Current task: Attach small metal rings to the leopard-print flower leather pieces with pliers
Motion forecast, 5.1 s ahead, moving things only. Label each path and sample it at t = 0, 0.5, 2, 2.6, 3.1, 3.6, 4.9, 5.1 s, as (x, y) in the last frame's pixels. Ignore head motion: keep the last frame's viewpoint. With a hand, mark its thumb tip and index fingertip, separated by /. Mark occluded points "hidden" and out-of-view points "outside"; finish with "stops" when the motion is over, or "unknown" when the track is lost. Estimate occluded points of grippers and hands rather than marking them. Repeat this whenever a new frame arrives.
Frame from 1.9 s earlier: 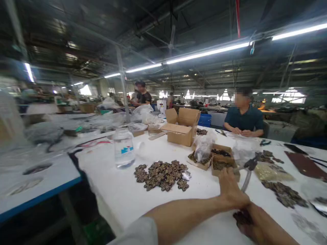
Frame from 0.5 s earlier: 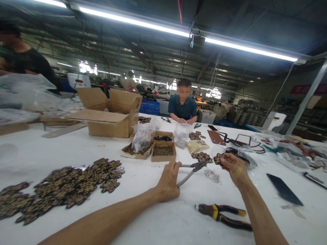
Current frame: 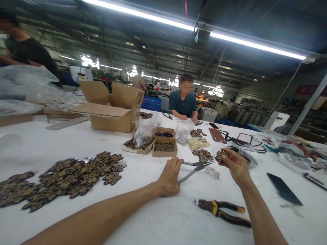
leopard-print leather flower: (222, 158) (221, 159) (219, 162) (219, 164) (219, 168) hidden (222, 173) (221, 173)
left hand: (175, 184)/(185, 164) (176, 184)/(184, 162) (176, 182)/(182, 158) (176, 178)/(182, 157) (177, 176)/(185, 157) (178, 172)/(193, 167) (179, 166)/(180, 171) (179, 166)/(184, 166)
right hand: (223, 156)/(223, 150) (221, 156)/(224, 154) (216, 156)/(222, 159) (217, 159)/(218, 158) (215, 163)/(213, 160) unknown

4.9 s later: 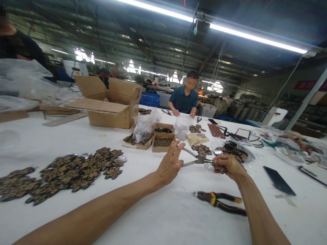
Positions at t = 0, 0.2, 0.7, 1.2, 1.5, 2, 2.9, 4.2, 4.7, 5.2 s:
grey-handled needle-nose pliers: (199, 160) (200, 159) (198, 158) (187, 169) hidden hidden hidden (191, 172) stops
leopard-print leather flower: (220, 167) (219, 166) (220, 169) (208, 166) (195, 171) (189, 172) (182, 174) (184, 171) (183, 176) (183, 178)
left hand: (178, 160)/(179, 165) (178, 160)/(183, 160) (172, 159)/(187, 143) (166, 178)/(174, 165) (194, 172)/(190, 169) (188, 167)/(186, 167) (189, 171)/(187, 169) (192, 166)/(188, 167) (190, 172)/(187, 172) (190, 174)/(187, 172)
right hand: (215, 162)/(214, 161) (215, 162)/(214, 161) (215, 165)/(214, 163) (203, 161)/(203, 159) (191, 163)/(192, 162) (189, 165)/(189, 163) (189, 167)/(189, 170) (222, 175)/(222, 175) (222, 178)/(222, 180) (207, 170)/(207, 172)

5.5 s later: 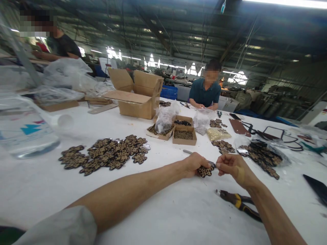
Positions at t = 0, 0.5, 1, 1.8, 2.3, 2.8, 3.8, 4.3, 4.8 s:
yellow and black pliers: (238, 200) (238, 200) (238, 200) (238, 200) (238, 200) (232, 184) (221, 156) stops
leopard-print leather flower: (205, 170) (206, 172) (206, 172) (207, 168) (200, 160) (198, 156) (199, 145) stops
small metal ring: (216, 165) (214, 165) (216, 166) (214, 162) hidden hidden (205, 144) stops
left hand: (212, 168)/(209, 166) (214, 169)/(210, 168) (215, 170)/(210, 168) (211, 162)/(214, 165) (207, 155)/(203, 155) (204, 151)/(202, 151) (204, 142)/(203, 143) (204, 145)/(205, 145) (205, 146)/(207, 147)
right hand: (216, 166)/(219, 166) (215, 168)/(217, 166) (219, 167)/(219, 168) (215, 161)/(215, 165) (232, 194)/(234, 184) unknown

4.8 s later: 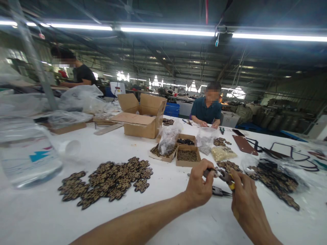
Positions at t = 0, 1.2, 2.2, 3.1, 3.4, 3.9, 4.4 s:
yellow and black pliers: (231, 184) (236, 184) (239, 187) (241, 189) (240, 185) (233, 212) (230, 226)
leopard-print leather flower: (210, 174) (212, 175) (214, 179) (216, 181) (215, 180) (211, 181) (214, 190)
small metal ring: (216, 171) (218, 172) (220, 176) (223, 178) hidden hidden hidden
left hand: (214, 173)/(216, 174) (215, 179)/(219, 177) (219, 183)/(223, 181) (220, 185)/(224, 182) (220, 183)/(223, 182) (213, 175)/(213, 173) (219, 184)/(220, 184)
right hand: (240, 194)/(231, 169) (247, 191)/(236, 172) (246, 191)/(239, 178) (242, 189)/(240, 182) (242, 190)/(238, 173) (241, 219)/(230, 209) (233, 194)/(228, 184)

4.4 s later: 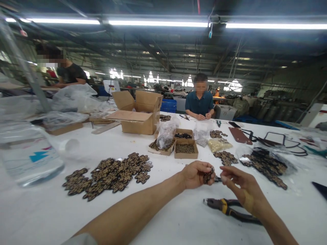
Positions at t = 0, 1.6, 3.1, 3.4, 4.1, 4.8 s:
leopard-print leather flower: hidden hidden hidden (234, 167) (209, 175) (212, 174)
left hand: (213, 171)/(214, 171) (186, 155)/(190, 151) (199, 176)/(203, 172) (209, 179)/(208, 169) (214, 173)/(213, 173) (218, 174)/(216, 174)

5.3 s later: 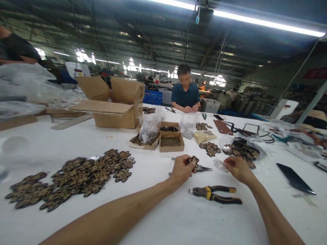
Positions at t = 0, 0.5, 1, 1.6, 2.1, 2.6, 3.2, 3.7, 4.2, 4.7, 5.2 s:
grey-handled needle-nose pliers: (200, 168) (200, 168) (200, 168) (200, 168) (200, 168) (200, 168) (200, 168) (198, 169) (201, 160) (210, 160) (212, 152)
leopard-print leather flower: (193, 162) (194, 165) (193, 165) (194, 166) (196, 170) (194, 170) (187, 160) (180, 160) (177, 159) (180, 153) (179, 151)
small metal ring: hidden hidden hidden (214, 160) (206, 169) (200, 169) hidden hidden hidden hidden hidden
left hand: (197, 161)/(195, 162) (199, 166)/(198, 166) (198, 166)/(197, 167) (199, 167)/(199, 167) (203, 170)/(200, 167) (202, 168)/(202, 169) (189, 161)/(190, 162) (181, 159)/(182, 161) (181, 156)/(182, 159) (185, 152)/(185, 154) (184, 149)/(184, 151)
right hand: (223, 162)/(224, 164) (223, 169)/(223, 170) (220, 167)/(220, 168) (216, 161)/(216, 165) (207, 165)/(207, 169) (201, 167)/(200, 167) (201, 170)/(200, 163) (205, 172)/(204, 167) (209, 156)/(209, 154) (200, 159)/(208, 151) (204, 160)/(206, 155)

